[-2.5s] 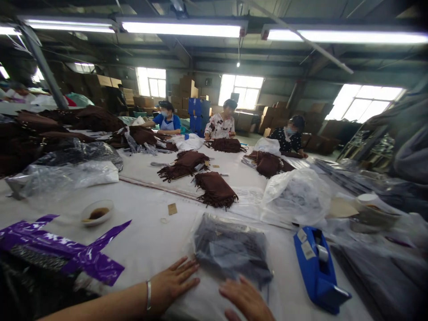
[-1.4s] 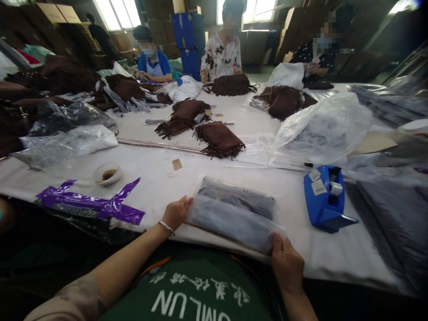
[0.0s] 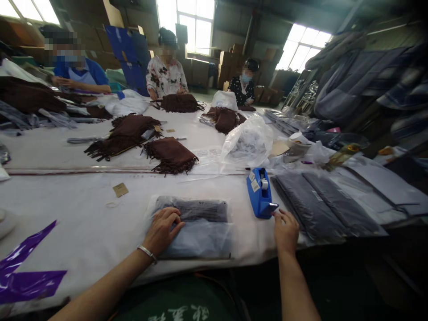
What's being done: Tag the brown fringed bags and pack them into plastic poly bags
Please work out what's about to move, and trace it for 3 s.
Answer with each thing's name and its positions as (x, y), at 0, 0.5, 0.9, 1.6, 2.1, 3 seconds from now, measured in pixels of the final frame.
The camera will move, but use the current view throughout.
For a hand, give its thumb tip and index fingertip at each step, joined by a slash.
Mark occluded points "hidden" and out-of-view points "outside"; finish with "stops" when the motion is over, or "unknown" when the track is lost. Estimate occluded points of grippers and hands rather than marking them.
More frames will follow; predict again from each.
strip of clear tape: hidden (273, 211) (245, 216) (195, 217) (177, 218) hidden
left hand: (182, 223)/(179, 224) (182, 223)/(179, 225) (181, 224)/(178, 225) (181, 224)/(178, 225) (160, 227)/(158, 221) (156, 223)/(152, 227)

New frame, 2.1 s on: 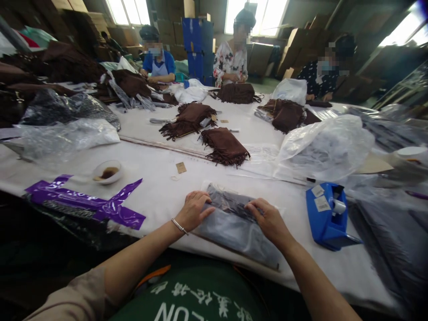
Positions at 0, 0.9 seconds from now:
right hand: (249, 206)/(246, 209) (221, 196)/(224, 188)

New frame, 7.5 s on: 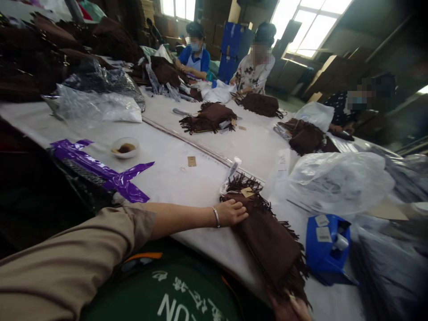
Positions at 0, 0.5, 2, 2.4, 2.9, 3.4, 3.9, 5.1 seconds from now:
brown fringed bag with tag: (266, 243) (245, 230) (245, 229) (247, 234) (248, 233) (247, 226) (244, 228) (243, 227)
left hand: (242, 219)/(247, 216) (231, 224)/(233, 216) (188, 191)/(192, 191) (201, 232)/(193, 240) (207, 212)/(198, 220) (206, 180)/(204, 181) (220, 211)/(220, 212) (205, 188)/(217, 196)

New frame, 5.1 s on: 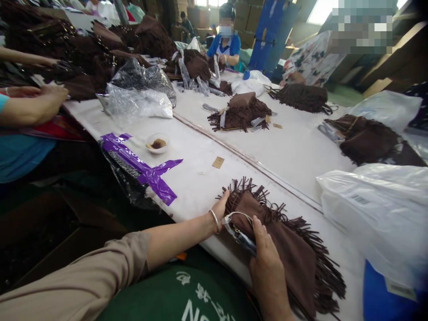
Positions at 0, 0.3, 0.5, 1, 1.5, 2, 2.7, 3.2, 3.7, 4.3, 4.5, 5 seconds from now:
brown fringed bag with tag: (281, 250) (283, 249) (281, 249) (289, 260) (291, 258) (288, 256) (282, 243) (287, 249) (274, 241) (274, 246) (275, 244) (278, 239)
left hand: (234, 194)/(247, 204) (242, 202)/(247, 206) (236, 191)/(246, 196) (258, 225)/(260, 208) (257, 226)/(260, 206) (259, 231)/(265, 212) (282, 274)/(303, 275) (278, 277)/(301, 280) (304, 320)/(291, 315) (248, 183)/(247, 193) (259, 183)/(258, 197) (292, 194)/(287, 210)
right hand: (262, 258)/(255, 222) (260, 256)/(253, 223) (259, 255)/(251, 224) (249, 255)/(252, 232) (279, 217)/(271, 207) (299, 219)/(300, 206) outside/(306, 297) (403, 318)/(349, 267) (280, 247)/(289, 231) (331, 250)/(315, 249) (314, 225)/(299, 228) (309, 213)/(292, 211)

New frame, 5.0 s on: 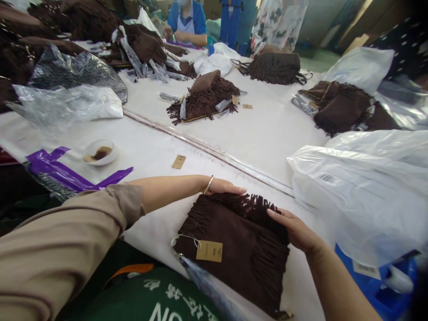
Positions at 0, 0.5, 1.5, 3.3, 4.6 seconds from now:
brown fringed bag with tag: (234, 250) (229, 266) (241, 267) hidden outside
clear poly bag with barcode label: (348, 196) (348, 196) (348, 196) (257, 180) (321, 237)
left hand: (248, 193)/(248, 210) (215, 283)/(224, 280) (234, 254)/(245, 245) (219, 227)/(227, 200) (274, 256)/(270, 254)
right hand: (267, 212)/(254, 210) (263, 292)/(246, 276) (395, 283)/(373, 255) unknown

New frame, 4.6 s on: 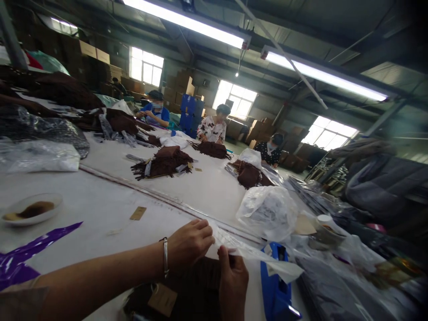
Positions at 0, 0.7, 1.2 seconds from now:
clear poly bag with barcode label: (247, 251) (242, 249) (224, 241)
left hand: (212, 244)/(211, 246) (213, 246)/(207, 245) (210, 257)/(199, 251)

